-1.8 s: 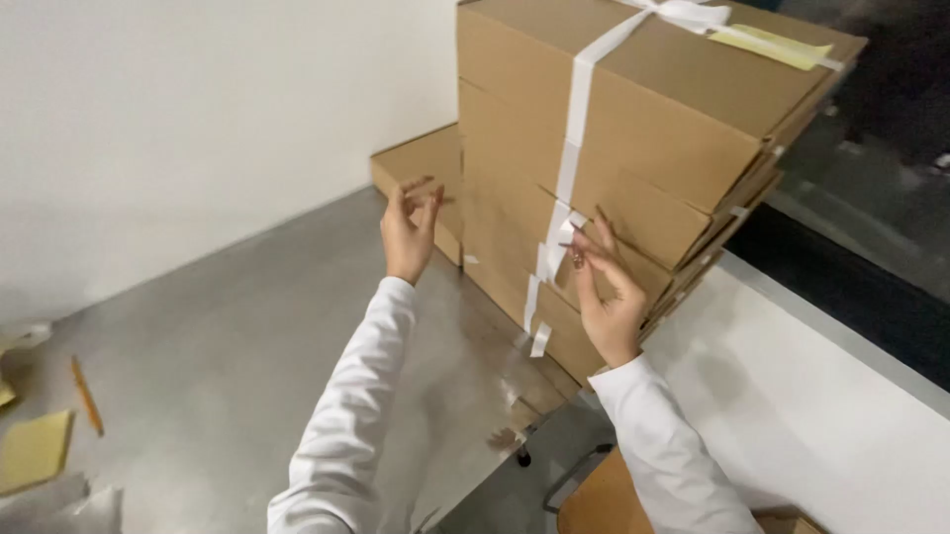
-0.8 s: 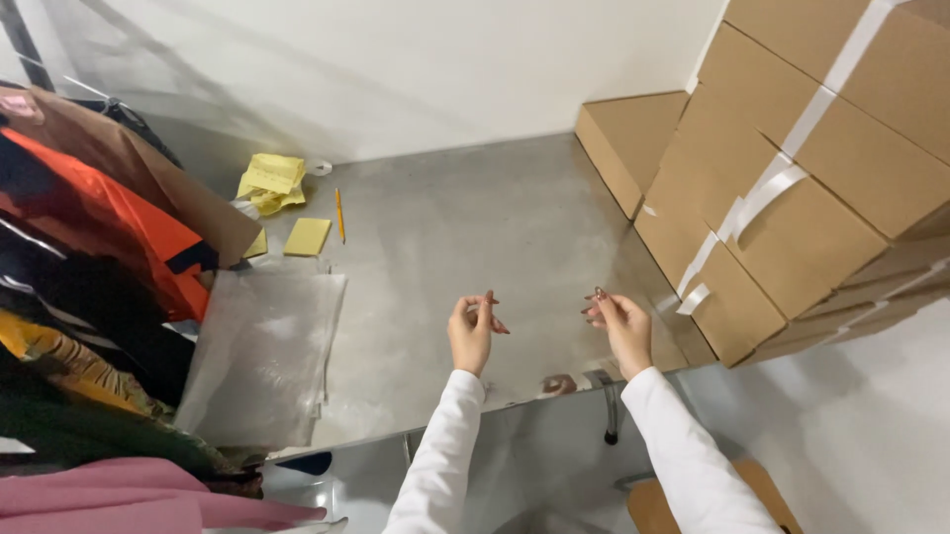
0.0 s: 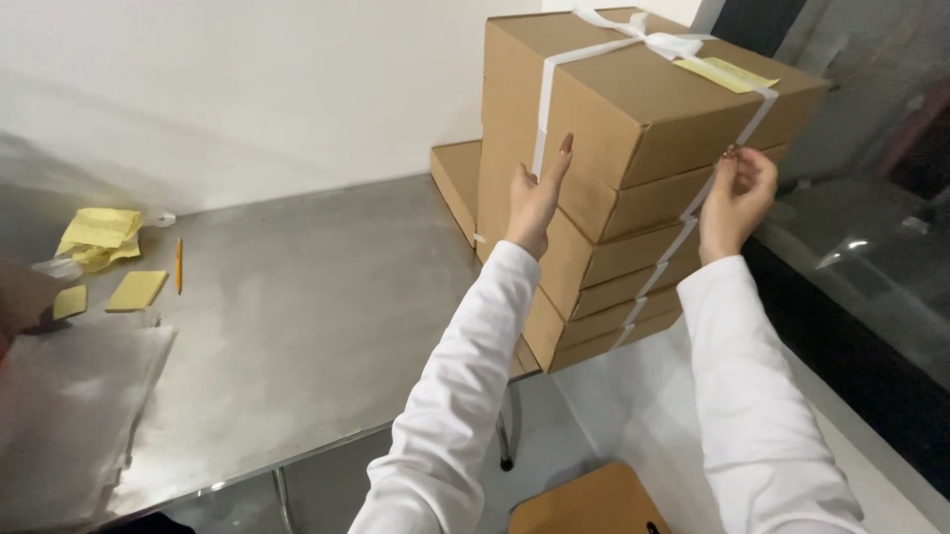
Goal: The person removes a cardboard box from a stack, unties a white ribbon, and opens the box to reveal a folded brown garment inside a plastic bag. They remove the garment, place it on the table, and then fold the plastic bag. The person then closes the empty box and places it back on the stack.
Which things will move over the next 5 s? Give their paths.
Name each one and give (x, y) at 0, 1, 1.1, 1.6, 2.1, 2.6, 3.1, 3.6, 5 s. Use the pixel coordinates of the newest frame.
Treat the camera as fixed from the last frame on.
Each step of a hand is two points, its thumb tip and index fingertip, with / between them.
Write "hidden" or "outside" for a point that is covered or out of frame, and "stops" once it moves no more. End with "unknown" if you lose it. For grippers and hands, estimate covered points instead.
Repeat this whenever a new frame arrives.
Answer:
cardboard mailer box: (641, 86) (623, 99) (624, 99) (505, 90) (277, 184) (299, 257) (344, 278) (341, 302) (345, 308)
white ribbon: (641, 39) (626, 52) (626, 48) (484, 29) (251, 136) (281, 219) (327, 245) (322, 277) (341, 307)
yellow sticky note: (724, 73) (725, 76) (720, 75) (567, 66) (288, 176) (320, 229) (375, 221) (369, 242) (383, 236)
left hand: (571, 148)/(520, 168) (633, 75)/(567, 130) (621, 77)/(578, 106) (426, 150)/(430, 148) (208, 263)/(204, 274) (291, 300)/(271, 333) (174, 315)/(174, 318) (222, 330)/(230, 333) (323, 303)/(312, 285)
right hand: (729, 155)/(741, 150) (753, 77)/(794, 110) (752, 72)/(802, 97) (618, 66)/(687, 74) (326, 205)/(389, 212) (335, 280)/(386, 259) (425, 264)/(423, 260) (428, 283)/(428, 272) (407, 225)/(413, 224)

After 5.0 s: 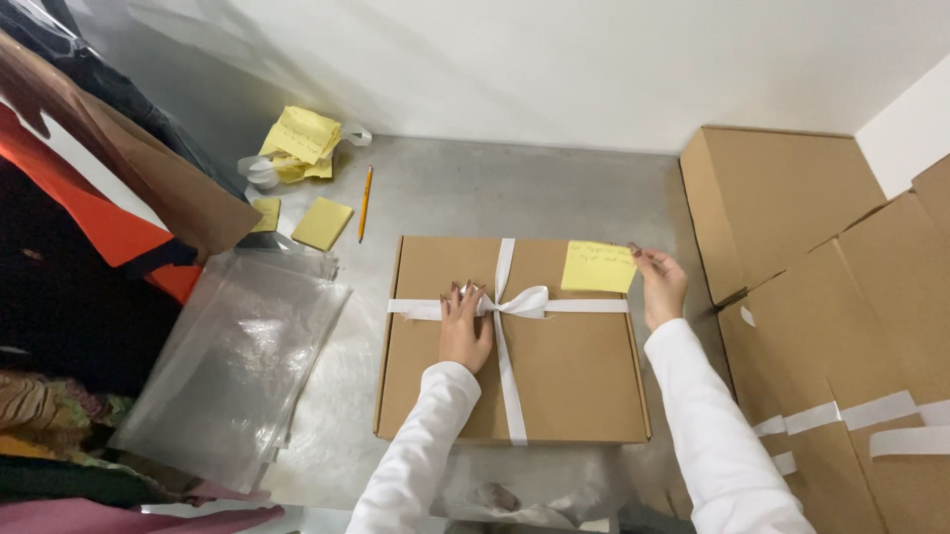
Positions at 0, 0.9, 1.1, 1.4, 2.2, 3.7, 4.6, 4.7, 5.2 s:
yellow sticky note: (598, 267) (544, 311) (533, 319) (530, 329) (499, 315) (451, 287) (429, 276) (422, 272) (417, 221)
left hand: (490, 317)/(484, 290) (523, 320)/(519, 279) (517, 330)/(510, 287) (512, 339)/(506, 293) (473, 309)/(475, 285) (446, 271)/(446, 263) (413, 259)/(422, 256) (406, 257)/(416, 255) (378, 213)/(383, 222)
right hand: (631, 250)/(638, 249) (568, 286)/(578, 268) (560, 309)/(560, 283) (556, 322)/(548, 294) (504, 319)/(497, 279) (452, 274)/(450, 268) (434, 250)/(427, 258) (426, 247)/(417, 258) (434, 206)/(442, 212)

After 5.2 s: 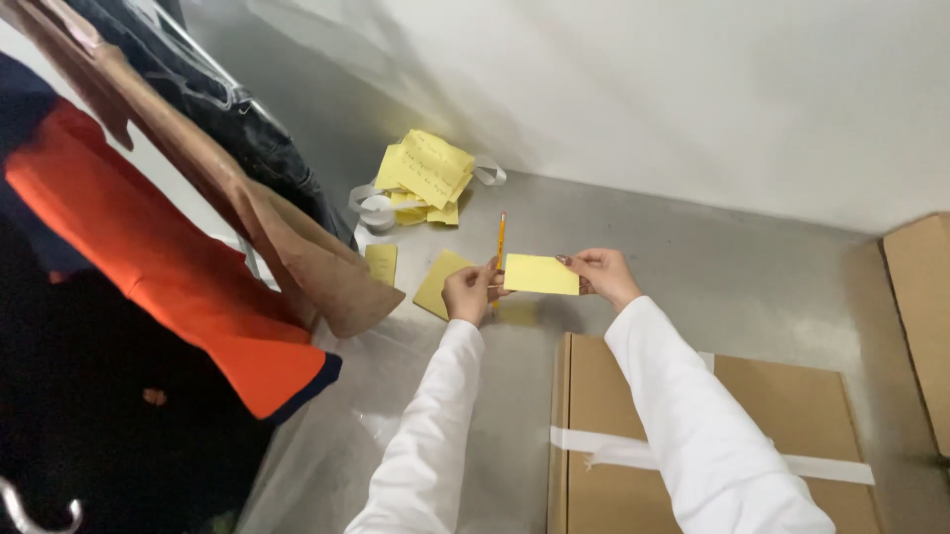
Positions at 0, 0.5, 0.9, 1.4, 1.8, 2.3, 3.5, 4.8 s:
white ribbon: (638, 452) (638, 452) (638, 452) (684, 432) (690, 413) (754, 432) (744, 426) (814, 460)
yellow sticky note: (540, 274) (542, 238) (543, 229) stops
left hand: (495, 260)/(497, 269) (507, 272)/(519, 276) (541, 303)/(552, 305) (621, 417)/(628, 405) (649, 431)/(654, 401) (654, 422)/(652, 389) (649, 416)/(661, 395) (575, 414)/(546, 392)
right hand: (562, 259)/(566, 264) (563, 223)/(578, 221) (617, 241)/(616, 239) (737, 453)/(738, 432) (719, 433)/(726, 427) (798, 476)/(796, 477) (735, 412)/(739, 404) (824, 462)/(823, 434)

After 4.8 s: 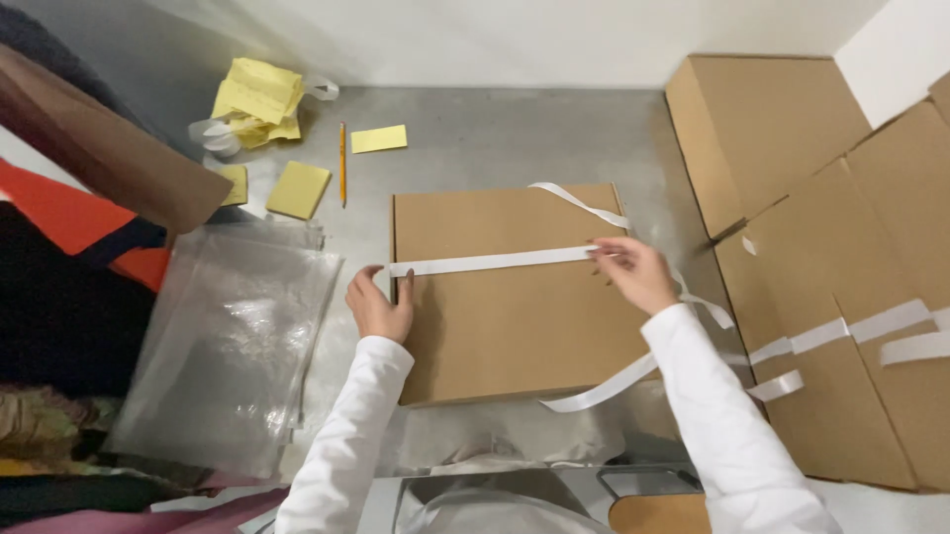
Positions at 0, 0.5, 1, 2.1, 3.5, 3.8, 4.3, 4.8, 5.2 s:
cardboard mailer box: (520, 294) (513, 290) (517, 291) (413, 319) (316, 321) (376, 294) (514, 276) (508, 281) (508, 281)
white ribbon: (579, 255) (511, 261) (461, 252) (563, 201) (549, 241) (607, 210) (569, 199) (453, 202) (439, 208)
left hand: (410, 279)/(379, 265) (413, 285)/(397, 300) (427, 284)/(422, 295) (278, 305)/(293, 293) (178, 340)/(191, 328) (253, 305)/(270, 293) (420, 266)/(401, 275) (518, 252)/(502, 202) (394, 148)/(403, 126)
right hand: (595, 260)/(594, 240) (433, 282)/(439, 260) (393, 248)/(390, 255) (527, 190)/(551, 177) (516, 243)/(530, 235) (645, 148)/(656, 138) (547, 169)/(546, 161) (409, 179)/(405, 163) (464, 192)/(462, 168)

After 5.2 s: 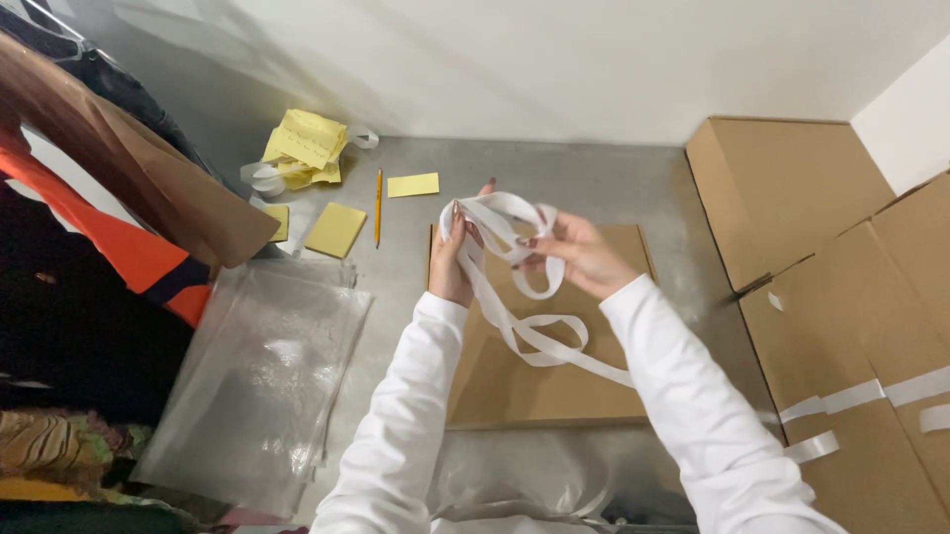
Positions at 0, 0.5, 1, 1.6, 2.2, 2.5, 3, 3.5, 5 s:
white ribbon: (505, 260) (470, 269) (468, 294) (495, 294) (425, 222) (468, 215) (495, 207) (460, 170) (484, 176)
left hand: (462, 202)/(469, 182) (457, 202)/(470, 185) (473, 254)/(445, 233) (517, 293)/(518, 294) (429, 212)/(443, 227) (468, 199)/(473, 188) (522, 206)/(518, 213) (468, 162)/(453, 173) (406, 347)/(416, 348)
right hand: (524, 243)/(522, 221) (492, 274)/(522, 224) (507, 313)/(515, 321) (512, 275)/(506, 261) (518, 312)/(513, 306) (492, 284)/(498, 237) (517, 189)/(515, 192) (526, 181)/(524, 177) (691, 338)/(690, 333)

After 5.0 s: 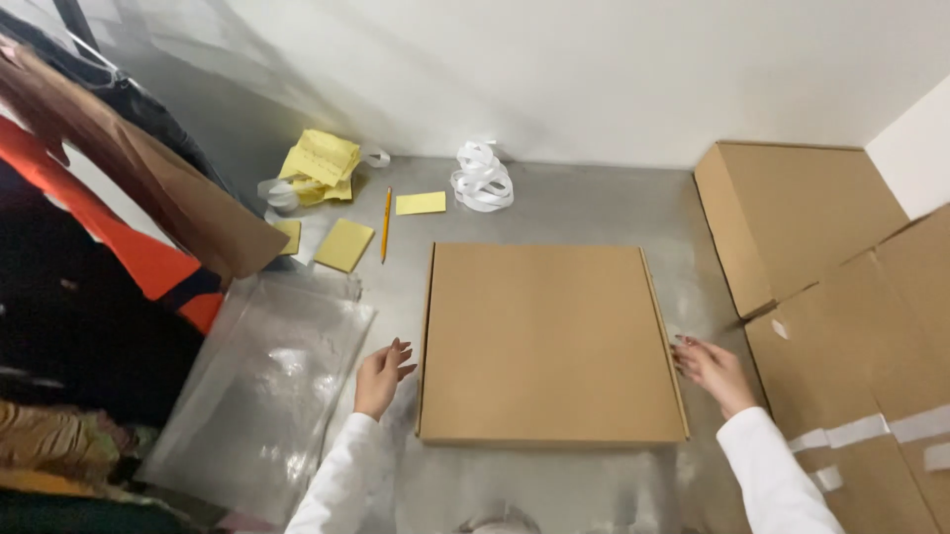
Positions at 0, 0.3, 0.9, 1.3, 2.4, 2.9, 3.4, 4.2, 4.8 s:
cardboard mailer box: (546, 341) (543, 337) (546, 316) (554, 305) (544, 384) (550, 399) (567, 446) (560, 301) (559, 309)
left hand: (399, 341)/(410, 343) (406, 396)/(420, 400) (430, 401)/(401, 332) (435, 372)/(410, 302) (424, 460)/(407, 415) (398, 447)/(393, 418) (372, 436)/(368, 323) (447, 252)/(436, 226) (451, 286)/(435, 259)
right hand: (684, 343)/(685, 339) (680, 388)/(677, 383) (643, 422)/(727, 326) (645, 386)/(716, 306) (697, 514)/(684, 430) (712, 498)/(698, 459) (880, 409)/(860, 347) (665, 243)/(675, 224) (662, 269)/(677, 244)

